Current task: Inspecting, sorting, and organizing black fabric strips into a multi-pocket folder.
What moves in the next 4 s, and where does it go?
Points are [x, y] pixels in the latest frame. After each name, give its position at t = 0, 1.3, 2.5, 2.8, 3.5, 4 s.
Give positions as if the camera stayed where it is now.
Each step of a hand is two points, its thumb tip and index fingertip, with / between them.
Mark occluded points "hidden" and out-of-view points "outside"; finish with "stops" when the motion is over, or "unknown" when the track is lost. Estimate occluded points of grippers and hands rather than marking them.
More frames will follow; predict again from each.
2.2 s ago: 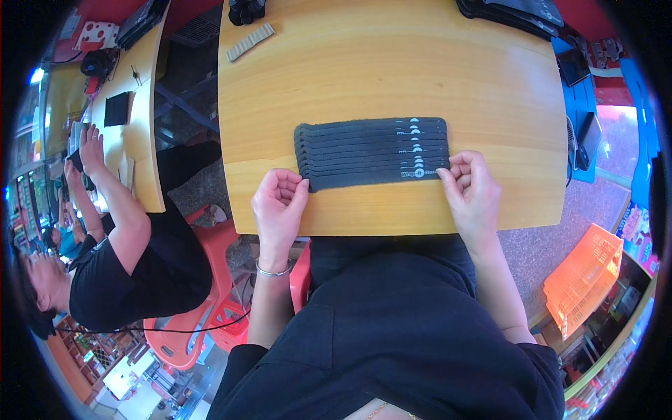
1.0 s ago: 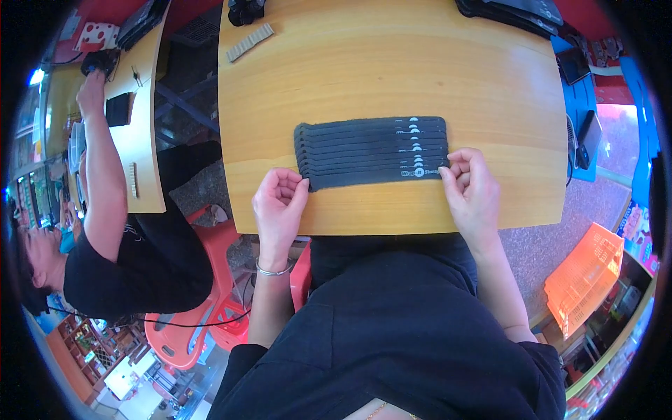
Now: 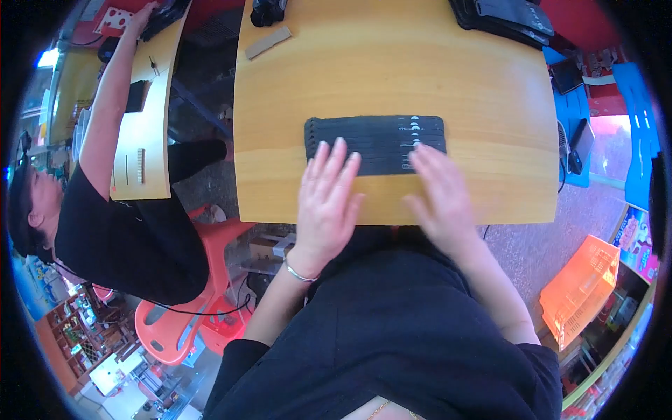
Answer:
left hand: [357, 191]/[356, 152] [409, 198]/[411, 148] [375, 141]/[369, 107] [375, 137]/[367, 105] [377, 135]/[369, 102] [364, 131]/[339, 96]
right hand: [420, 189]/[428, 155] [438, 205]/[453, 158] [431, 120]/[440, 95] [437, 121]/[442, 106] [441, 117]/[446, 109] [413, 139]/[426, 132]

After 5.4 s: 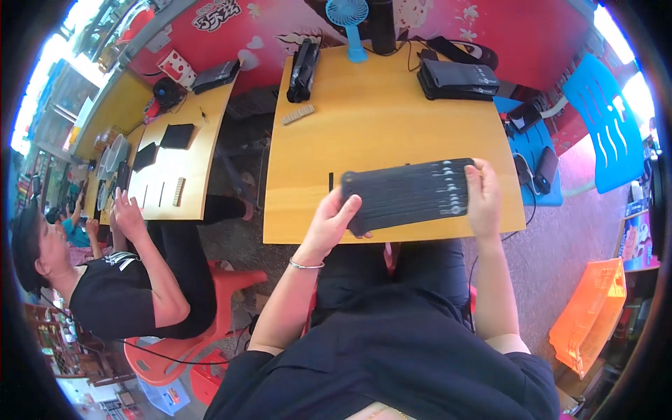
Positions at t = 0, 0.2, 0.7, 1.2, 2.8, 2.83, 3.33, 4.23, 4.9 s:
sheet of black fabric strips with white logos: [407, 195] [442, 172] [382, 137] [364, 128] [393, 141] stops
small brown cardboard piece: [298, 114] [298, 114] [302, 124] [406, 117] [395, 143] stops
left hand: [356, 191]/[361, 181] [334, 138]/[328, 125] [304, 128]/[298, 118] [398, 141]/[394, 122] [386, 159]/[386, 148] [386, 159]/[385, 148] [385, 158]/[386, 148] [381, 154]/[385, 146] [357, 127]/[357, 113]
right hand: [470, 164]/[467, 161] [501, 151]/[492, 149] [428, 111]/[428, 113] [406, 114]/[399, 107] [401, 162]/[398, 131] [401, 163]/[398, 132] [404, 164]/[398, 132] [403, 166]/[396, 131] [401, 159]/[396, 129]

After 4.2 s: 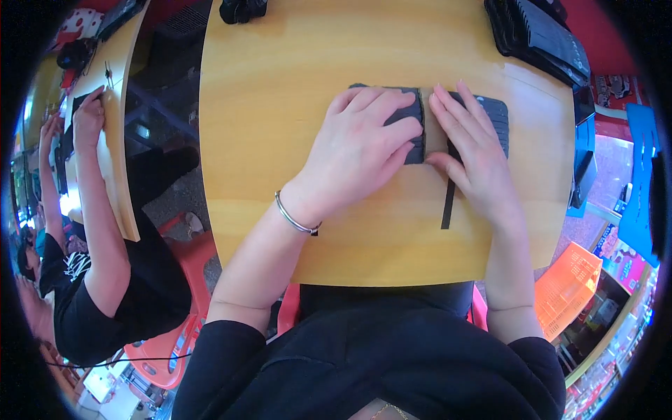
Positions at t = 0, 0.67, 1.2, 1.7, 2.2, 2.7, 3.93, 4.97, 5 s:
sheet of black fabric strips with white logos: [426, 125] [428, 130] [427, 128] [413, 140] [423, 134] stops
small brown cardboard piece: [434, 124] [433, 129] [436, 131] [456, 116] [316, 158] [335, 152] [315, 150] [321, 144] [321, 144]
left hand: [404, 141]/[414, 128] [360, 81]/[363, 53] [342, 70]/[339, 48] [284, 54]/[273, 36] [322, 160]/[307, 139] [330, 157]/[345, 127] [332, 174]/[327, 147] [343, 170]/[332, 143] [343, 170]/[333, 143]
right hand: [434, 159]/[436, 97] [432, 146]/[437, 93] [430, 154]/[438, 95] [483, 129]/[486, 106] [368, 147]/[360, 117] [382, 132]/[366, 106] [357, 160]/[354, 123] stops

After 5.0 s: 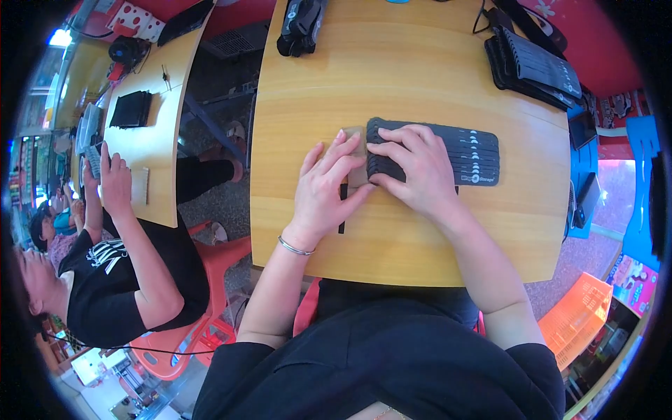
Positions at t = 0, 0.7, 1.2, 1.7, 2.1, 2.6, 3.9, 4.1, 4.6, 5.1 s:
sheet of black fabric strips with white logos: [435, 152] [435, 151] [434, 153] [435, 153] [435, 154] [435, 154] [454, 115] stops
small brown cardboard piece: [356, 156] [357, 155] [356, 156] [355, 155] [343, 138] [324, 143] stops
left hand: [370, 184]/[363, 160] [371, 182]/[364, 160] [371, 181]/[364, 159] [364, 183]/[361, 160] [344, 168]/[347, 148] [370, 169]/[359, 144] [389, 95]/[393, 83] [389, 99]/[391, 82] [388, 101]/[391, 89] [384, 99]/[388, 88]
right hand: [381, 176]/[380, 145] [382, 176]/[381, 145] [381, 176]/[381, 147] [380, 180]/[379, 170] [374, 189]/[375, 180] [416, 157]/[420, 141] [508, 129]/[515, 111] unknown

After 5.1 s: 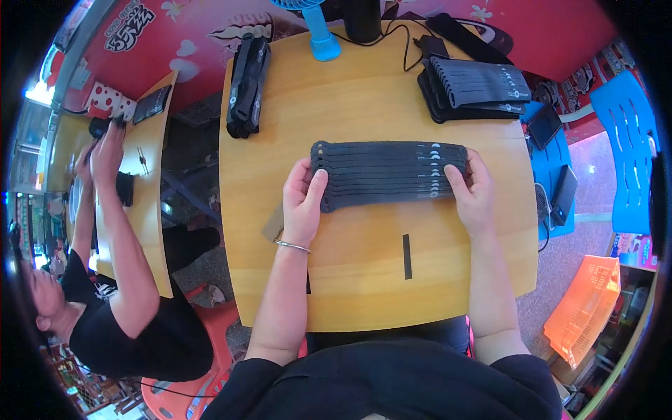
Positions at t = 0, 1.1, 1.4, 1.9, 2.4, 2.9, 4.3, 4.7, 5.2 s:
sheet of black fabric strips with white logos: [390, 173] [390, 178] [390, 177] [391, 176] [396, 209] stops
thick stack of black fabric strip sheets: [474, 88] [474, 88] [474, 88] [474, 88] [467, 87] [465, 88] [472, 137] [471, 161] [371, 271]
long flat plain black strip: [467, 39] [467, 39] [467, 39] [467, 39] [467, 39] [467, 39] [477, 68] [469, 61] [471, 59]
left hand: [324, 168]/[327, 156] [329, 169]/[333, 160] [328, 168]/[332, 160] [332, 164]/[334, 158] [338, 178]/[322, 156] [439, 82]/[404, 54] [458, 129]/[430, 107] [448, 167]/[416, 127] [321, 313]/[281, 280]
right hand: [448, 164]/[450, 148] [465, 153]/[454, 160] [466, 152]/[455, 161] [460, 153]/[452, 155] [502, 76]/[512, 62] [510, 71]/[515, 75] [501, 89]/[518, 88] [496, 82]/[509, 70] [503, 268]/[458, 160]

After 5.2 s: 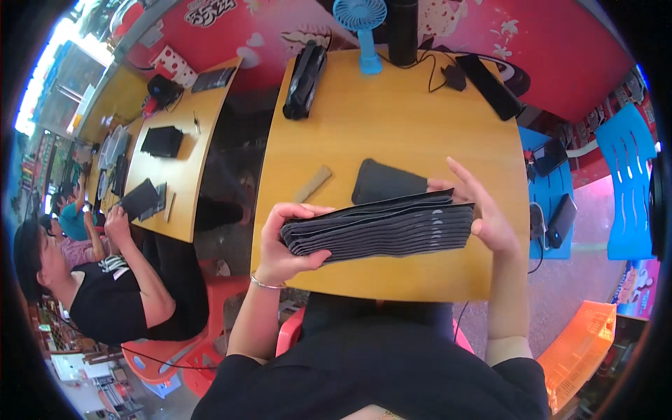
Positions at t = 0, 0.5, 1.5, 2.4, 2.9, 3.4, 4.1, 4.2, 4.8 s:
thick stack of black fabric strip sheets: [378, 226] [365, 261] [355, 252] [361, 245] [361, 247] [361, 243] [364, 230] [364, 230] [362, 239]
left hand: [332, 252]/[309, 211] [329, 276]/[314, 248] [340, 276]/[293, 214] [341, 282]/[295, 218] [341, 270]/[293, 217] [342, 271]/[295, 213] [320, 252]/[299, 213] [320, 251]/[299, 214] [305, 260]/[305, 220]
right hand: [481, 226]/[457, 155] [410, 288]/[429, 236] [375, 288]/[387, 251] [322, 283]/[319, 271] [341, 286]/[332, 275] [362, 281]/[353, 270] [370, 283]/[364, 275] [370, 287]/[362, 279] [362, 290]/[347, 283]

